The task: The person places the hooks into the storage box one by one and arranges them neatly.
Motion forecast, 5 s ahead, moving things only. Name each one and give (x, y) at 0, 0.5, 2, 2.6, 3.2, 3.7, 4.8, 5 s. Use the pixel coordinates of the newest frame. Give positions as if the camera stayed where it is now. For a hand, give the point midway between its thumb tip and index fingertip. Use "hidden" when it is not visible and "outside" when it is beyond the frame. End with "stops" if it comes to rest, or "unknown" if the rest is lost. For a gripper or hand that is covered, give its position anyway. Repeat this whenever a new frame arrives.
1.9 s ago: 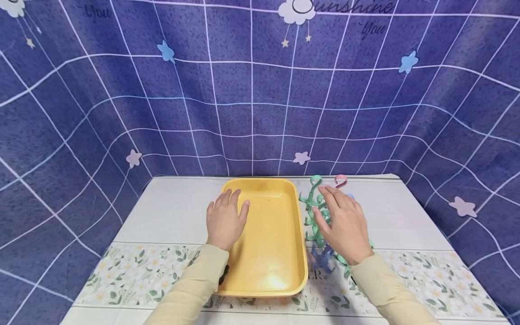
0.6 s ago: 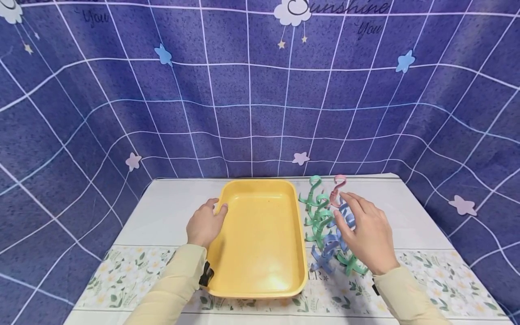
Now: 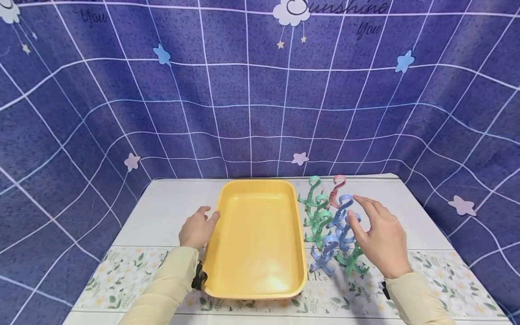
left hand: (208, 210) (203, 221) (209, 231) (209, 238) stops
right hand: (347, 204) (353, 207) (351, 231) (352, 240) (357, 243) stops

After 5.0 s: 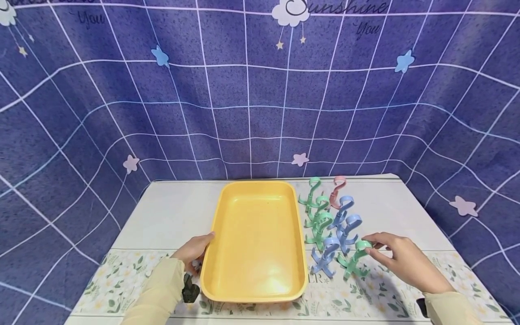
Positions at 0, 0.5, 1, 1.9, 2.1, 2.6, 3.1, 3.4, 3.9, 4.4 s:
green plastic four-prong hook: (354, 261) (358, 260) (362, 255) (362, 235) (362, 230) (351, 217) (331, 207) (322, 207) (304, 210) (284, 212)
right hand: (357, 246) (360, 245) (366, 239) (369, 216) (367, 209) (357, 195) (335, 183) (324, 183) (301, 186) (280, 192)

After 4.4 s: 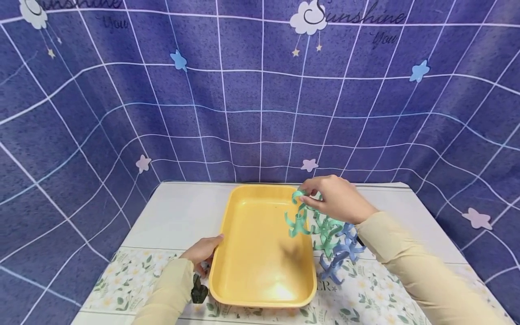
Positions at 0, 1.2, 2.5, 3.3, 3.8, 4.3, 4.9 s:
green plastic four-prong hook: (297, 217) (263, 218) (250, 215) stops
right hand: (293, 196) (256, 202) (243, 200) stops

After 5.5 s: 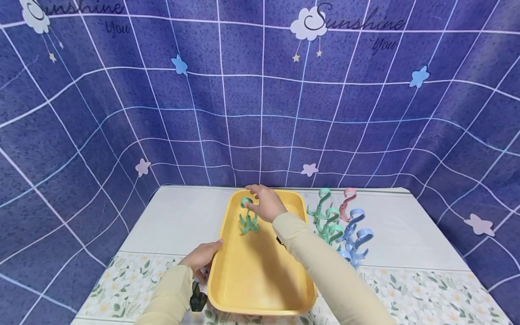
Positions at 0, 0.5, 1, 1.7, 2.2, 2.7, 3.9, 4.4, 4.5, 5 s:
right hand: (239, 196) (242, 193) (252, 187) (271, 183) (288, 181) (305, 188) (333, 218) (336, 240) (336, 243) (336, 251)

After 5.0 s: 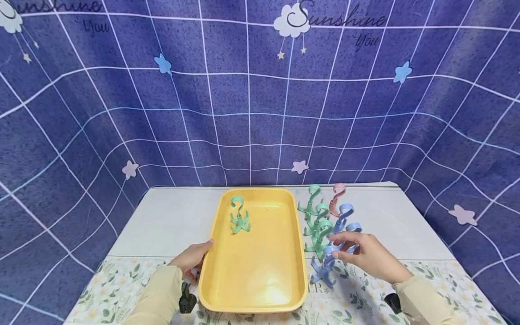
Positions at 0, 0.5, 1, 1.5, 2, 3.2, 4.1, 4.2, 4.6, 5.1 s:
blue plastic four-prong hook: (324, 267) (324, 267) (324, 267) (324, 266) (325, 261) (319, 246) (305, 234) (303, 233) (299, 231) (293, 226)
right hand: (325, 247) (325, 251) (324, 251) (324, 249) (325, 243) (320, 228) (304, 216) (303, 214) (298, 212) (290, 207)

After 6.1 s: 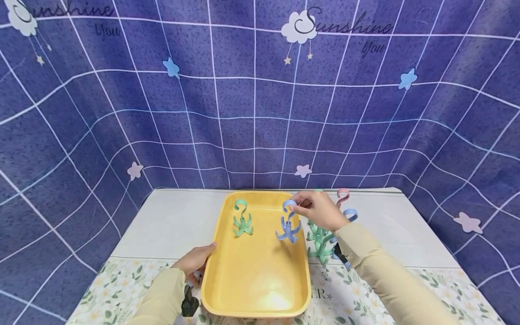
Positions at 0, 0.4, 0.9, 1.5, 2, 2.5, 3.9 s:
blue plastic four-prong hook: (288, 225) (284, 224) (275, 223) stops
right hand: (285, 205) (280, 205) (271, 207) (269, 208) (266, 208) (267, 208) (271, 205)

